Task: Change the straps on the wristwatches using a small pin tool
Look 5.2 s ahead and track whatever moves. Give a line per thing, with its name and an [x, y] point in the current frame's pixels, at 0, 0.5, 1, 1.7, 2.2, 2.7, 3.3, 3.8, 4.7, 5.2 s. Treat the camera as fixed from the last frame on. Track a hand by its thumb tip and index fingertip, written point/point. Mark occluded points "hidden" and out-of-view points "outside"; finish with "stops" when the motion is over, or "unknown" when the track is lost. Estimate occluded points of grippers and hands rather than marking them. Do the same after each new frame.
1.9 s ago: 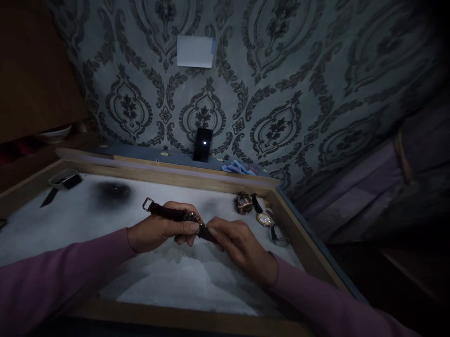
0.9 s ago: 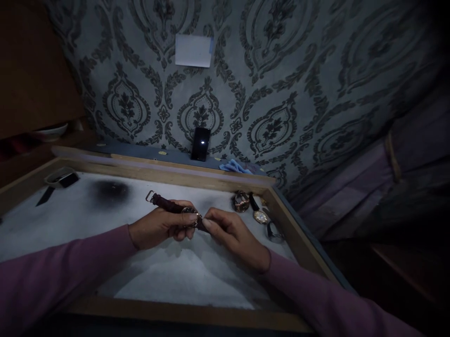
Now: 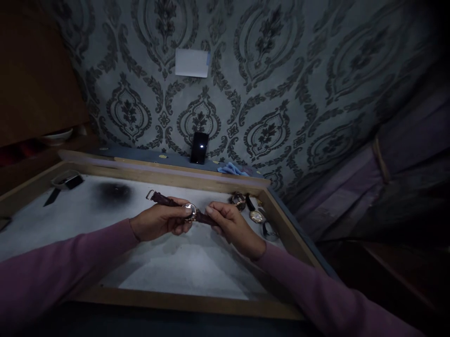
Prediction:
wristwatch with brown leather strap: [191, 212] [187, 205] [187, 224] [198, 235] [203, 233] [204, 228] [191, 230] [185, 234] [186, 234] [186, 231]
left hand: [196, 211]/[190, 218] [194, 206]/[187, 211] [197, 236]/[200, 234] [194, 227]/[195, 226] [176, 249]/[196, 263] [190, 249]/[197, 258] [195, 207]/[191, 206] [196, 214]/[191, 216] [194, 207]/[186, 212] [192, 204]/[186, 211]
right hand: [203, 206]/[211, 223] [211, 199]/[210, 211] [195, 216]/[206, 227] [202, 216]/[204, 217] [207, 212]/[208, 212] [209, 210]/[209, 210] [202, 215]/[201, 213] [203, 210]/[200, 214] [202, 212]/[197, 218] [202, 212]/[206, 222]

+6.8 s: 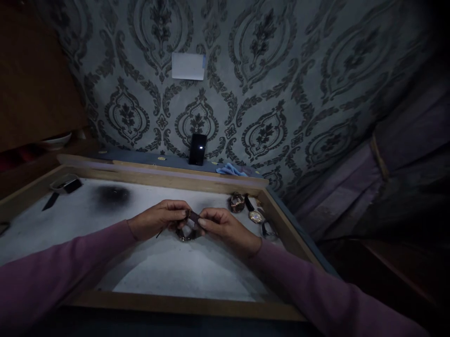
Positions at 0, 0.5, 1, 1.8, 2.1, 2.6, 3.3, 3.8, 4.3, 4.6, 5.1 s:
wristwatch with brown leather strap: [186, 234] [185, 237] [188, 236] [192, 235] [191, 236] [196, 238] [197, 238] [197, 238] [198, 239] stops
left hand: [193, 213]/[190, 219] [199, 220]/[189, 223] [195, 221]/[192, 219] [193, 216]/[190, 221] [195, 220]/[190, 222] [188, 243]/[185, 238] [191, 244]/[188, 240] [193, 244]/[190, 241] stops
right hand: [197, 220]/[200, 229] [195, 226]/[199, 229] [191, 223]/[195, 219] [200, 226]/[201, 223] [194, 223]/[198, 227] [201, 215]/[207, 230] [201, 228]/[213, 231] [201, 230]/[215, 233] [201, 234]/[217, 234] [201, 236]/[217, 236] [192, 239]/[213, 238]

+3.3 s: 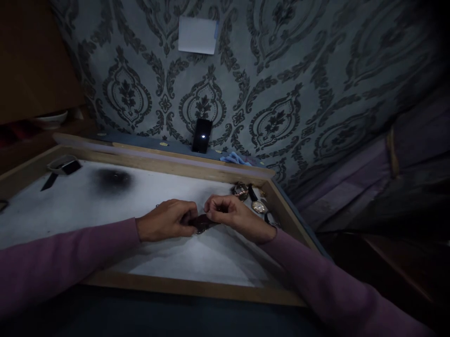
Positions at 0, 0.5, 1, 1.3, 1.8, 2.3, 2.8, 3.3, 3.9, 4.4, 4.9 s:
wristwatch with brown leather strap: [200, 225] [201, 225] [201, 226] [202, 227] [201, 228] [202, 224] [205, 221] [225, 218] [250, 217] stops
left hand: [194, 230]/[191, 226] [196, 230]/[193, 227] [197, 230]/[196, 228] [198, 231]/[194, 229] [198, 231]/[193, 228] [199, 229]/[191, 227] [204, 214]/[199, 218] [236, 215]/[215, 219] [261, 215]/[248, 217] [206, 188]/[198, 195] [58, 148]/[57, 143]
right hand: [205, 215]/[218, 219] [206, 217]/[220, 221] [205, 220]/[222, 222] [205, 223]/[221, 223] [196, 226]/[217, 226] [204, 219]/[204, 215] [212, 193]/[214, 205] [285, 188]/[283, 182] [314, 188]/[302, 182] [288, 201]/[271, 199] [169, 192]/[167, 199]

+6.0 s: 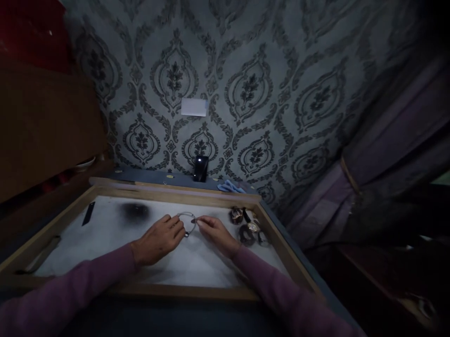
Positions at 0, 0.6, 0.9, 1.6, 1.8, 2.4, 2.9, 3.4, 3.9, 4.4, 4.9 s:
smartwatch with light grey strap: [186, 225] [187, 231] [188, 234] [188, 239] [187, 236] [187, 231] [186, 234] [182, 227] [188, 231] [193, 239] [185, 242]
left hand: [181, 232]/[181, 236] [186, 226]/[189, 223] [191, 229]/[191, 228] [193, 230]/[190, 231] [189, 230]/[188, 230] [198, 235]/[194, 229] [189, 211]/[188, 212] [178, 222]/[180, 224] [186, 225]/[187, 222] [196, 240]/[197, 247] [202, 238]/[201, 257]
right hand: [195, 220]/[193, 227] [202, 228]/[200, 225] [202, 229]/[200, 227] [203, 213]/[202, 224] [197, 224]/[195, 226] [195, 234]/[197, 231] [196, 230]/[198, 232] [199, 224]/[199, 220] [203, 220]/[202, 216] [199, 219]/[205, 223] [189, 216]/[193, 220]

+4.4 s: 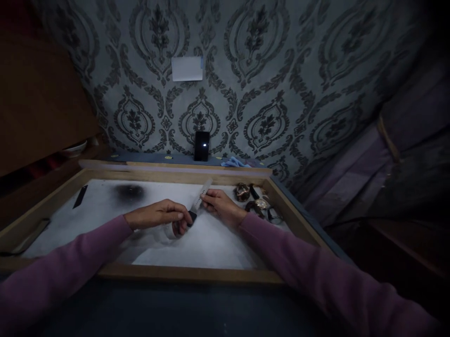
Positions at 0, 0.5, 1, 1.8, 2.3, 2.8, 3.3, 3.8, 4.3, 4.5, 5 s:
smartwatch with light grey strap: [191, 217] [182, 220] [181, 219] [180, 217] [181, 217] [183, 213] stops
small metal pin tool: hidden hidden [200, 204] [197, 197] [202, 212] [209, 223] [210, 233] stops
left hand: [188, 217]/[192, 225] [192, 212]/[195, 234] [188, 209]/[191, 214] [192, 214]/[191, 218] [177, 212]/[174, 220] [190, 256]/[198, 266] [184, 246]/[207, 247] [185, 248]/[207, 247] stops
right hand: [196, 195]/[203, 200] [185, 193]/[190, 197] [194, 194]/[196, 185] [191, 190]/[192, 180] [195, 205]/[194, 196] [216, 223]/[213, 227] [218, 232]/[220, 237] [218, 232]/[220, 240] stops

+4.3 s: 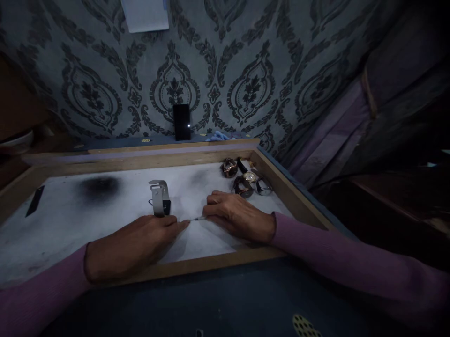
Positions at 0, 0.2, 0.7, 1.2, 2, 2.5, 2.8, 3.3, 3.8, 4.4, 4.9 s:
small metal pin tool: [198, 218] [198, 219] [198, 218] [198, 218] [196, 220] [195, 219] [194, 219] [194, 216] [184, 222] [188, 207] [196, 196]
left hand: [172, 238]/[194, 232] [172, 238]/[194, 233] [172, 238]/[194, 233] [173, 237]/[192, 234] [172, 237]/[193, 228] [171, 236]/[191, 230] [172, 237]/[190, 233] [170, 228]/[183, 229] [179, 222]/[170, 241] [184, 229]/[181, 230] [172, 230]/[167, 243]
right hand: [206, 215]/[210, 224] [206, 216]/[210, 225] [206, 216]/[211, 225] [204, 215]/[212, 226] [203, 217]/[207, 225] [202, 216]/[204, 224] [201, 216]/[205, 225] [204, 214]/[202, 220] [186, 222]/[192, 227] [186, 201]/[191, 204] [188, 191]/[196, 195]

